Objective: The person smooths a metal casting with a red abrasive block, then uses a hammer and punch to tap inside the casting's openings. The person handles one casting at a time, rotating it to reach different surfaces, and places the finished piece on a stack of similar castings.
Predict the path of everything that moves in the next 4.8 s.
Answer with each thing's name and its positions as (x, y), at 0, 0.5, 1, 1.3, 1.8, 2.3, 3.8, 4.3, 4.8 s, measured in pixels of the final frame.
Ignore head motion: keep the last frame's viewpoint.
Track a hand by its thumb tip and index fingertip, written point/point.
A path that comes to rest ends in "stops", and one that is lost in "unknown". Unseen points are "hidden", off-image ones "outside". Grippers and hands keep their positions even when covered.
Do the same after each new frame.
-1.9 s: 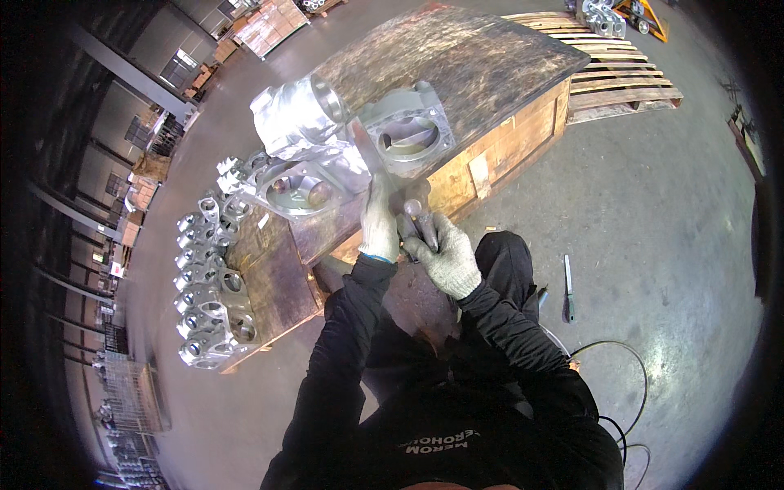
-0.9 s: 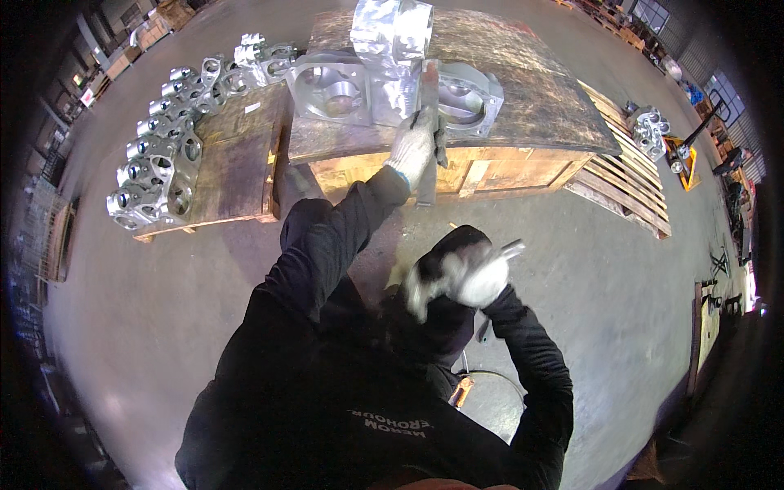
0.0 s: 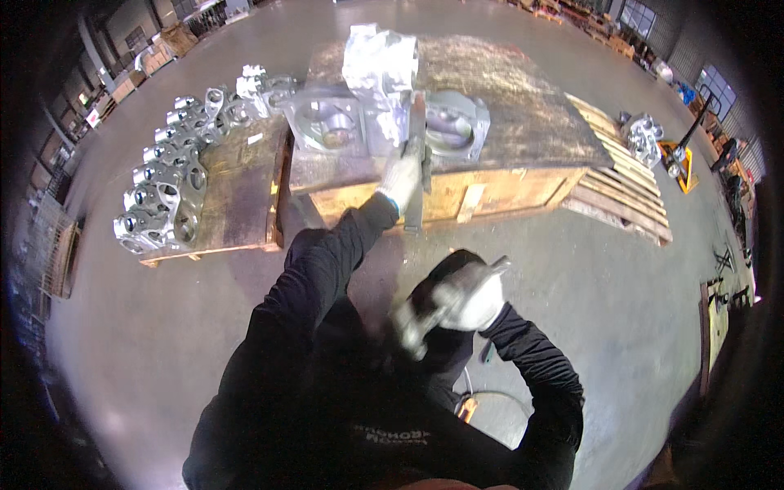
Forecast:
ball-peen hammer: (446, 306) (437, 322) (449, 266) (450, 260) (432, 281) (484, 264) (490, 246) (476, 289) (472, 291)
long flat steel chisel: (415, 159) (417, 158) (417, 152) (421, 155) (424, 161) (441, 159) (438, 177) (421, 224) (420, 236)
left hand: (418, 137)/(428, 154) (419, 132)/(430, 149) (422, 128)/(431, 146) (420, 124)/(430, 145) (441, 147)/(438, 153) (454, 138)/(451, 146) (441, 158)/(447, 174) (291, 145)/(279, 137) (283, 109)/(291, 106)
right hand: (435, 302)/(442, 296) (427, 301)/(431, 294) (431, 278)/(442, 271) (439, 277)/(444, 270) (438, 283)/(446, 269) (464, 263)/(466, 252) (472, 240)/(460, 244) (450, 271)/(443, 273) (449, 280)/(440, 278)

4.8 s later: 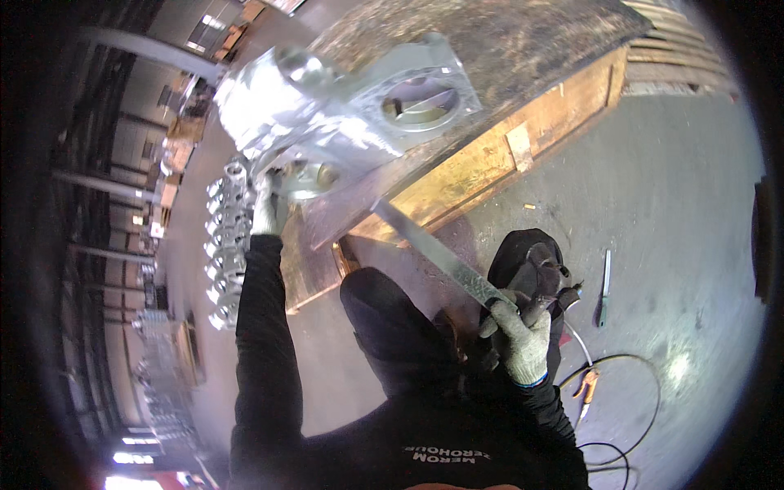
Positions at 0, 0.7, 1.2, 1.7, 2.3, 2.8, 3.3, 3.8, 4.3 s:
ball-peen hammer: (534, 306) (482, 311) (454, 293) (493, 367) (418, 368) (438, 367) (405, 378) (400, 352) (424, 393)
long flat steel chisel: (447, 260) (402, 256) (399, 235) (374, 231) (358, 244) (354, 248) (358, 239) (364, 233) (356, 234)
large silver metal casting: (331, 120) (321, 156) (306, 165) stops
left hand: (264, 178)/(271, 167) (313, 229)/(289, 236) (383, 213)/(419, 206) (347, 207)/(367, 212) (335, 211)/(346, 222) (335, 214)/(344, 226) (342, 208)/(349, 209) (346, 209)/(361, 219) (335, 204)/(342, 213)
right hand: (499, 305)/(490, 301) (456, 293)/(453, 303) (427, 275)/(434, 294) (445, 336)/(452, 317) (389, 358)/(395, 341) (406, 366)/(411, 340) (383, 362)/(380, 344) (394, 346)/(399, 338) (393, 368)/(403, 354)

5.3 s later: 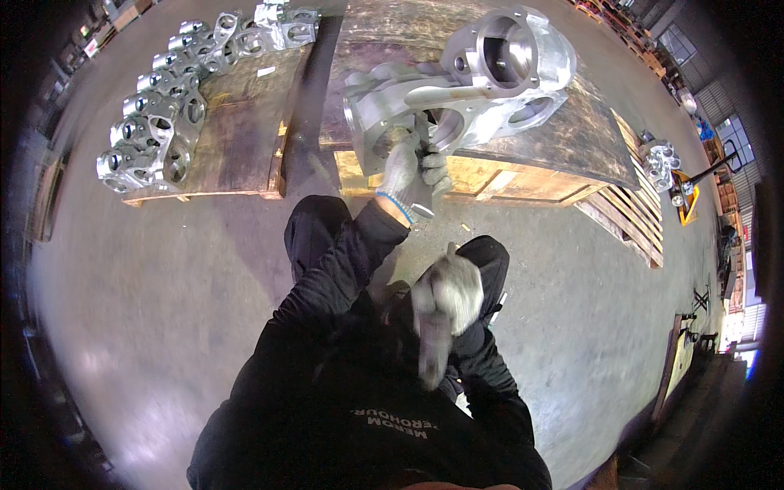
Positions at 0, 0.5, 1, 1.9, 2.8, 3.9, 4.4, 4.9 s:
ball-peen hammer: (437, 328) (417, 282) (401, 286) (405, 291) (408, 295) (395, 274) (387, 244) (432, 210)
long flat steel chisel: (421, 165) (413, 164) (408, 164) (406, 163) (402, 154) (400, 150) (400, 146) (413, 168)
left hand: (420, 130)/(432, 143) (414, 134)/(424, 151) (409, 136)/(416, 154) (410, 137)/(418, 155) (405, 130)/(414, 152) (402, 126)/(410, 149) (404, 123)/(408, 147) (397, 149)/(391, 151)
right hand: (401, 287)/(417, 271) (399, 287)/(415, 277) (399, 274)/(408, 264) (391, 276)/(401, 260) (395, 282)/(401, 268) (395, 258)/(400, 247) (391, 241)/(397, 242) (409, 201)/(406, 211)

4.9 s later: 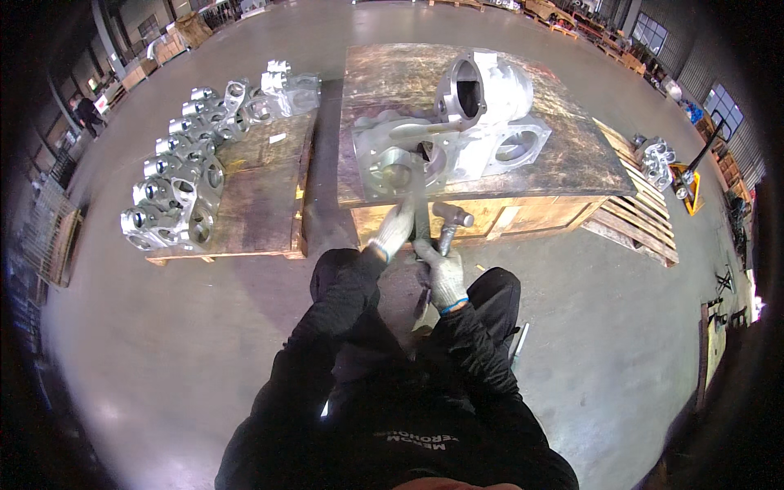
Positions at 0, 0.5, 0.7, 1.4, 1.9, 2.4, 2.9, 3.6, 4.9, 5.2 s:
ball-peen hammer: (442, 249) (454, 256) (458, 269) (464, 281) (465, 280) (464, 283) (476, 364) (477, 319) (487, 332) (485, 340)
long flat steel chisel: (421, 214) (432, 213) (435, 222) (442, 226) (443, 228) (442, 224) (450, 222) (457, 214) (458, 205) (452, 205)
left hand: (406, 200)/(401, 202) (382, 163)/(348, 163) (389, 194)/(358, 185) (434, 206)/(447, 221) (438, 207)/(448, 221) (441, 208)/(445, 216) (448, 193)/(454, 194) (456, 191)/(458, 183) (453, 183)/(455, 179) (448, 179)/(452, 175)
right hand: (421, 243)/(420, 253) (436, 243)/(426, 255) (438, 259)/(427, 271) (452, 266)/(440, 274) (452, 268)/(442, 276) (450, 270)/(438, 281) (461, 325)/(471, 321) (462, 318)/(469, 311) (466, 304)/(471, 299) (466, 305)/(466, 303)

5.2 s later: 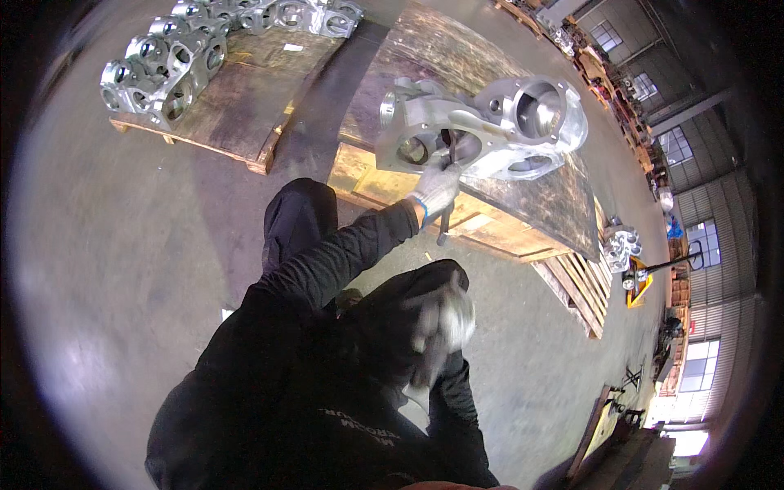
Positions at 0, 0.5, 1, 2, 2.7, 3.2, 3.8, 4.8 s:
ball-peen hammer: (435, 333) (425, 295) (423, 310) (432, 259) (414, 241) (417, 317) (405, 309) (392, 293)
long flat steel chisel: (448, 190) (444, 188) (442, 186) (441, 177) (438, 166) (439, 174) (437, 170) (431, 158)
left hand: (458, 165)/(462, 162) (455, 164)/(460, 160) (454, 162)/(458, 163) (454, 152)/(458, 154) (451, 149)/(455, 155) (450, 154)/(454, 153) (448, 151)/(454, 148) (441, 148)/(446, 145)
right hand: (429, 292)/(430, 290) (412, 284)/(423, 280) (417, 281)/(422, 279) (417, 275)/(424, 271) (404, 266)/(413, 262) (415, 267)/(419, 260) (404, 269)/(410, 265) (390, 251)/(399, 246)

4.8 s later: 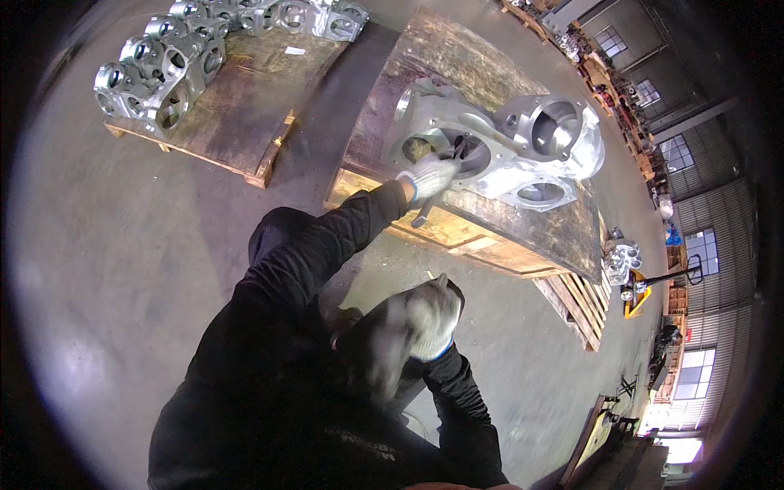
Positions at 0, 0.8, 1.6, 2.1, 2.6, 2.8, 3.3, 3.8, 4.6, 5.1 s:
ball-peen hammer: (398, 341) (407, 300) (423, 311) (448, 242) (492, 271) (491, 303) (499, 357) (501, 368) (543, 282) (579, 363)
long flat steel chisel: (440, 184) (438, 180) (450, 181) (447, 169) (468, 214) (471, 237) (499, 287) (487, 304) (518, 243) (521, 234)
large silver metal casting: (496, 147) (496, 147) (496, 147) (496, 147) (496, 147) (496, 147) (491, 142) (470, 139) (493, 139) (493, 139)
left hand: (451, 174)/(455, 170) (456, 160)/(455, 166) (465, 161)/(461, 170) (457, 151)/(459, 161) (475, 180)/(479, 193) (451, 197)/(434, 176) (406, 158)/(388, 121) (363, 103)/(347, 80) (503, 263)/(520, 254) (530, 263)/(530, 252)
right hand: (396, 297)/(406, 293) (408, 291)/(421, 280) (416, 268)/(429, 275) (433, 252)/(434, 255) (480, 256)/(461, 254) (468, 288)/(459, 289) (482, 339)/(474, 337) (482, 357)/(475, 353) (543, 268)/(526, 276) (586, 363)/(581, 349)

